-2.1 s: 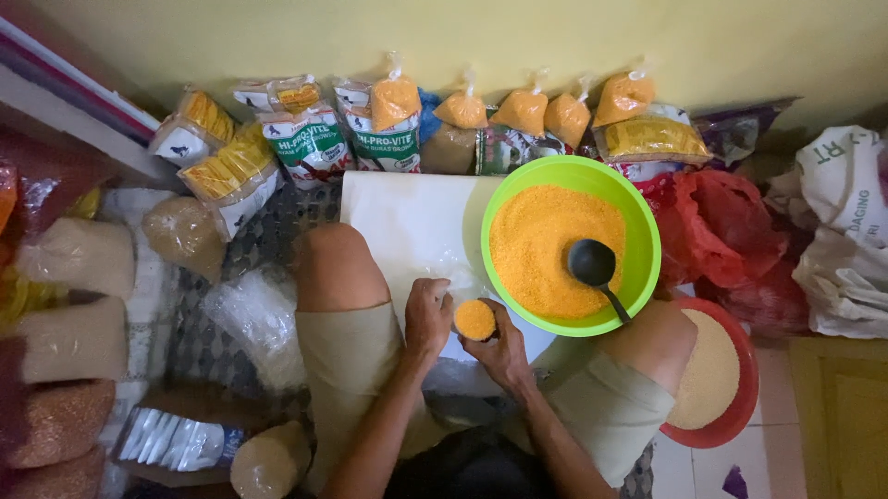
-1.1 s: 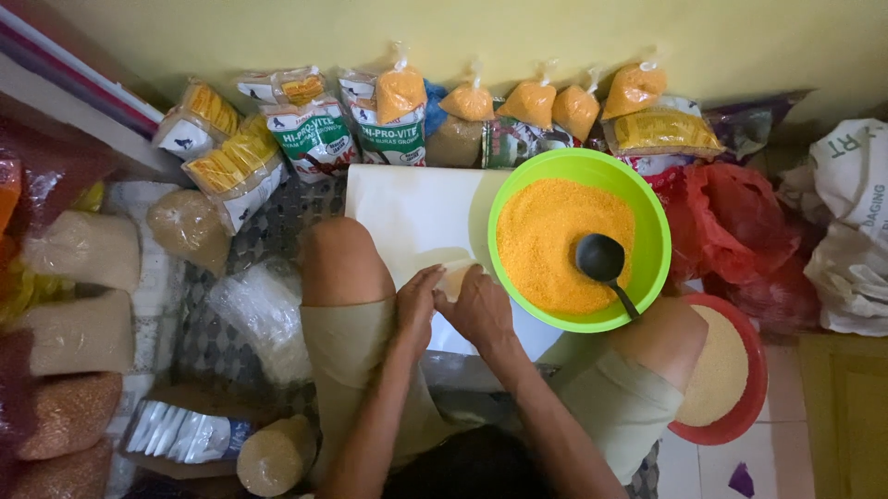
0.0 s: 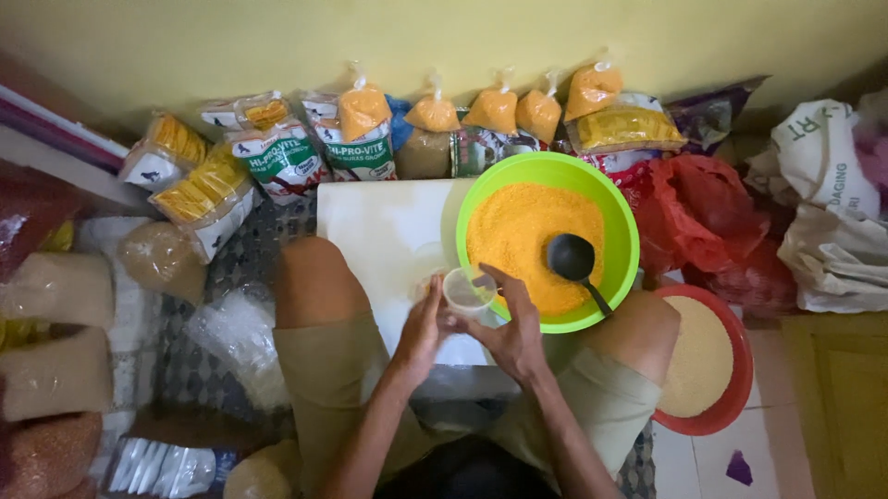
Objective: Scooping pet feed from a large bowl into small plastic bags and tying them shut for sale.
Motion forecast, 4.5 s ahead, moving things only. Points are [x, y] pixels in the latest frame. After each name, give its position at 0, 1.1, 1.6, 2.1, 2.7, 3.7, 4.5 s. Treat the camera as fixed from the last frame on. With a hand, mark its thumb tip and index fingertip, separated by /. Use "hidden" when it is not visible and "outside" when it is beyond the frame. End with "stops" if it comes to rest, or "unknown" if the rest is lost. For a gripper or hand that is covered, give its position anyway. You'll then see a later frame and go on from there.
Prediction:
small clear plastic cup: [468, 291] [493, 289] [528, 243] [538, 248] [515, 232] [531, 246] [540, 256]
black ladle: [572, 258] [530, 243] [579, 229] [561, 234] [545, 260] [579, 228] [562, 233]
left hand: [437, 272]/[463, 279] [470, 267]/[490, 286] [510, 223]/[521, 238] [517, 231]/[532, 249] [495, 215]/[516, 224] [512, 233]/[519, 254] [524, 235]/[528, 256]
right hand: [453, 324]/[484, 265] [546, 259]/[549, 265] [602, 254]/[608, 257] [585, 263]/[583, 262] [562, 288]/[571, 269] [600, 264]/[603, 257] [586, 262]/[584, 259]

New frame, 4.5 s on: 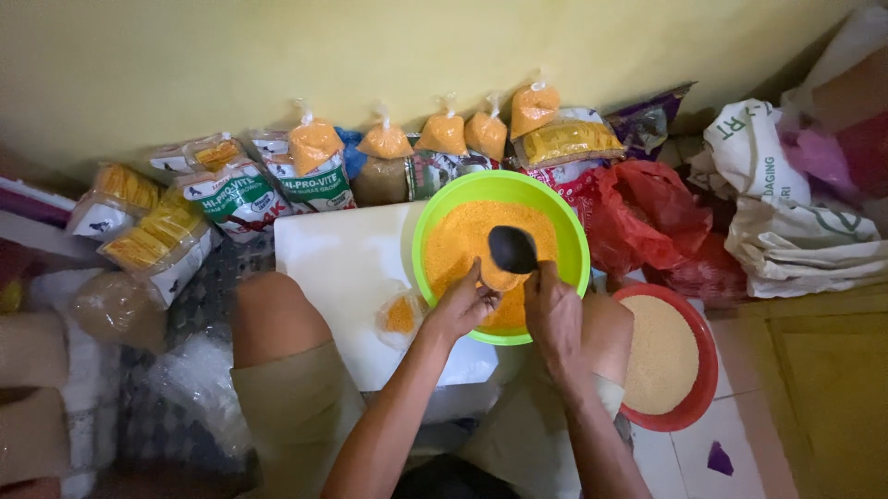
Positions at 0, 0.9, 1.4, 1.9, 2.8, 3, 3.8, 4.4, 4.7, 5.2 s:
small clear plastic cup: [497, 273] [492, 279] [490, 275] [490, 274] [492, 284] [490, 289] [400, 343] [392, 319] [385, 313] [429, 293]
black ladle: [513, 249] [499, 256] [513, 261] [511, 250] [519, 274] stops
small open clear plastic bag: [398, 316] [398, 316] [398, 316] [398, 316] [398, 316] [398, 316] [395, 314] [388, 307] [387, 302] [394, 310]
left hand: [479, 254]/[485, 274] [476, 257]/[482, 272] [474, 256]/[481, 272] [474, 259]/[483, 273] [471, 265]/[482, 285] [452, 280]/[456, 287] [385, 323]/[383, 311] [382, 311]/[383, 306] [375, 304]/[378, 298] [372, 299]/[360, 290]
right hand: [537, 276]/[535, 273] [524, 279]/[523, 275] [540, 286]/[536, 285] [533, 278]/[534, 274] [475, 302]/[500, 260] [465, 304]/[496, 263] [385, 371]/[403, 321] [379, 345]/[403, 296] [363, 341]/[402, 304] [404, 315]/[433, 264]

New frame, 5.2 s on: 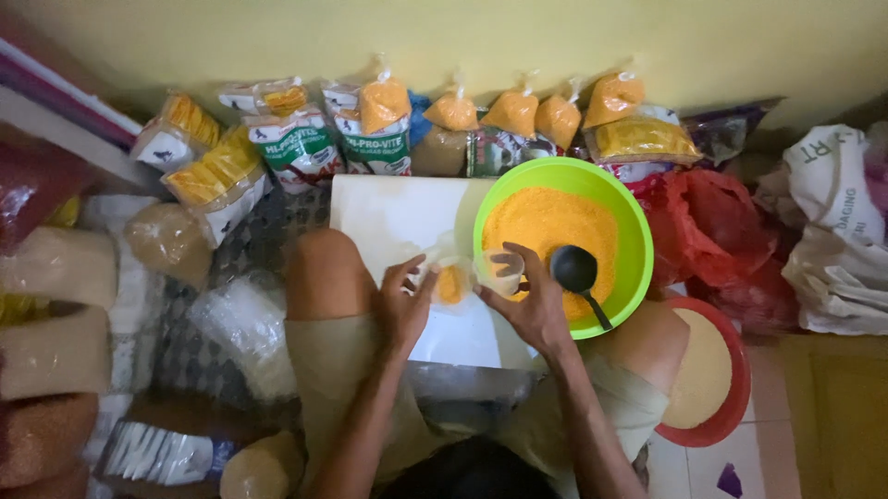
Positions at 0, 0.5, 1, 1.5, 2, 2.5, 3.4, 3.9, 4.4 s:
small clear plastic cup: [499, 272] [484, 312] [511, 347] [539, 279] [547, 259] [548, 257] [542, 250] [553, 255] [554, 261]
black ladle: [573, 269] [573, 269] [575, 257] [548, 253] [597, 244] [575, 242] [598, 247] [588, 240] [584, 250]
left hand: [436, 269]/[423, 258] [464, 283]/[493, 300] [495, 317]/[521, 339] [523, 258]/[536, 277] [530, 239]/[540, 252] [529, 242]/[541, 259] [520, 238]/[532, 251] [533, 238]/[541, 257] [541, 237]/[547, 259]
right hand: [473, 290]/[506, 243] [512, 318]/[532, 277] [595, 273]/[601, 280] [565, 270]/[570, 269] [618, 274]/[621, 273] [595, 280]/[593, 281] [617, 276]/[621, 277] [607, 276]/[606, 269] [604, 279]/[604, 283]

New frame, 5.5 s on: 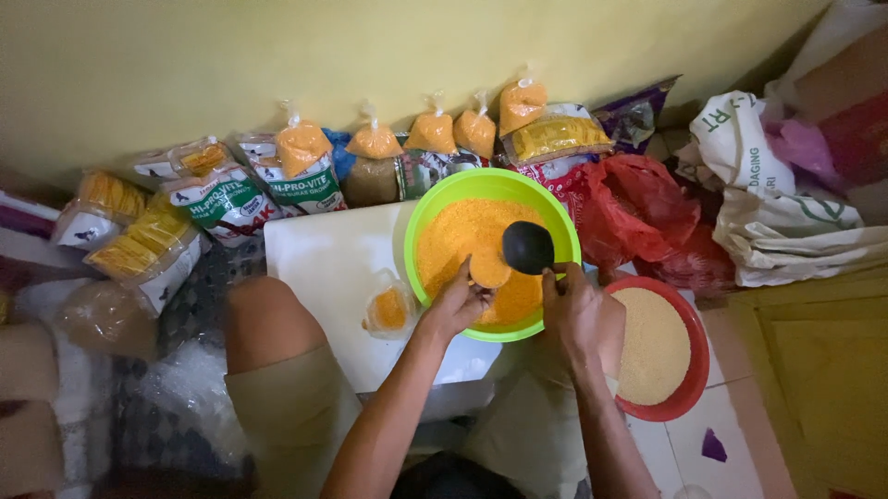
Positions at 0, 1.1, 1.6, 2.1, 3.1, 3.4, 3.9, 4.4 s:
small clear plastic cup: [490, 268] [488, 271] [494, 280] [455, 312] [387, 318] [372, 307] [398, 289] [412, 334]
black ladle: [527, 248] [522, 260] [503, 262] stops
small open clear plastic bag: [387, 309] [387, 309] [387, 309] [384, 309] [384, 304] [374, 296] [382, 305] [381, 302]
left hand: [473, 250]/[478, 270] [471, 254]/[479, 273] [477, 257]/[485, 280] [387, 309]/[355, 283] [376, 319]/[377, 307] [364, 303]/[368, 296] [365, 300]/[363, 294] [385, 309]/[427, 322]
right hand: [545, 274]/[548, 276] [541, 275]/[545, 279] [485, 304]/[509, 255] [444, 339]/[466, 287] [365, 353]/[393, 300] [342, 340]/[386, 289] [381, 301]/[392, 264] [406, 377]/[415, 309]

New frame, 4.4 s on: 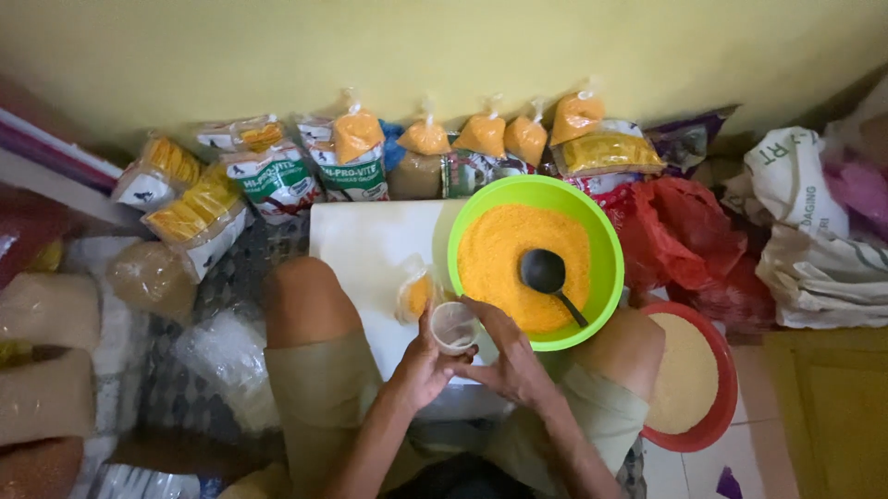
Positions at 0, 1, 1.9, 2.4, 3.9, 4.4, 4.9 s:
small clear plastic cup: [454, 327] [480, 340] [514, 268] [530, 264] [486, 252] stops
black ladle: [542, 272] [537, 249] [563, 246] [550, 254] [526, 213] [578, 241] [552, 243]
left hand: [429, 300]/[467, 318] [458, 318]/[492, 329] [493, 250]/[511, 261] [507, 249]/[521, 267] [464, 238]/[486, 253] stops
right hand: [446, 369]/[462, 303] [564, 266]/[563, 273] [585, 277]/[585, 270] [579, 285]/[579, 275] [552, 243]/[556, 227] [580, 268]/[597, 249] [570, 278]/[572, 251]

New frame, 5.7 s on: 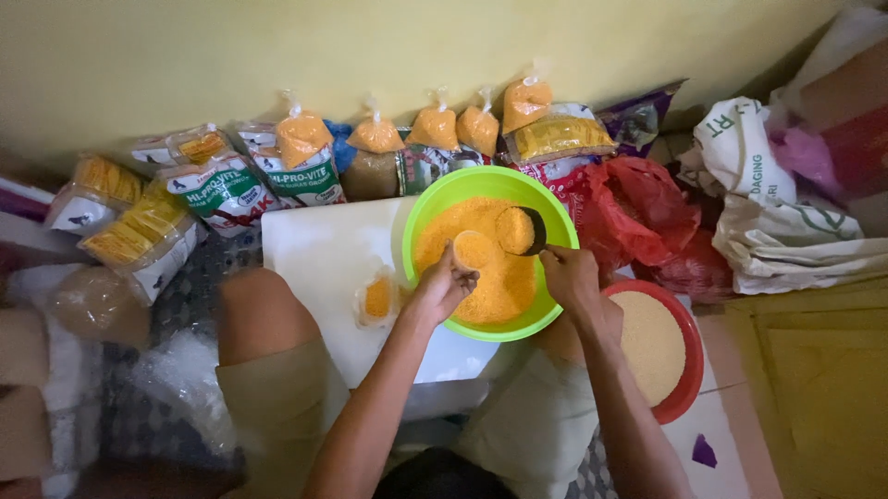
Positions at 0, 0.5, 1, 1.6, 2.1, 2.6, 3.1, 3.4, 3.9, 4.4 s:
small clear plastic cup: [470, 251] [481, 252] [473, 250] [474, 259] stops
black ladle: [520, 231] [494, 240] [498, 246] [474, 249] [474, 254] [483, 256] [469, 250] [509, 235] [513, 237] [494, 250]
left hand: [448, 241]/[463, 261] [468, 244]/[478, 256] [454, 243]/[469, 257] [461, 250]/[471, 266] [459, 255]/[465, 271] [456, 239]/[468, 258] [474, 262]/[472, 271] [463, 240]/[468, 262] [462, 242]/[467, 264] [461, 248]/[471, 263]
right hand: [539, 256]/[539, 247] [521, 270]/[517, 252] [520, 276]/[520, 259] [498, 277]/[496, 259] [501, 281]/[498, 264] [510, 282]/[506, 269] [497, 283]/[494, 269] [530, 268]/[530, 253] [531, 273]/[532, 260] [511, 281]/[513, 272]

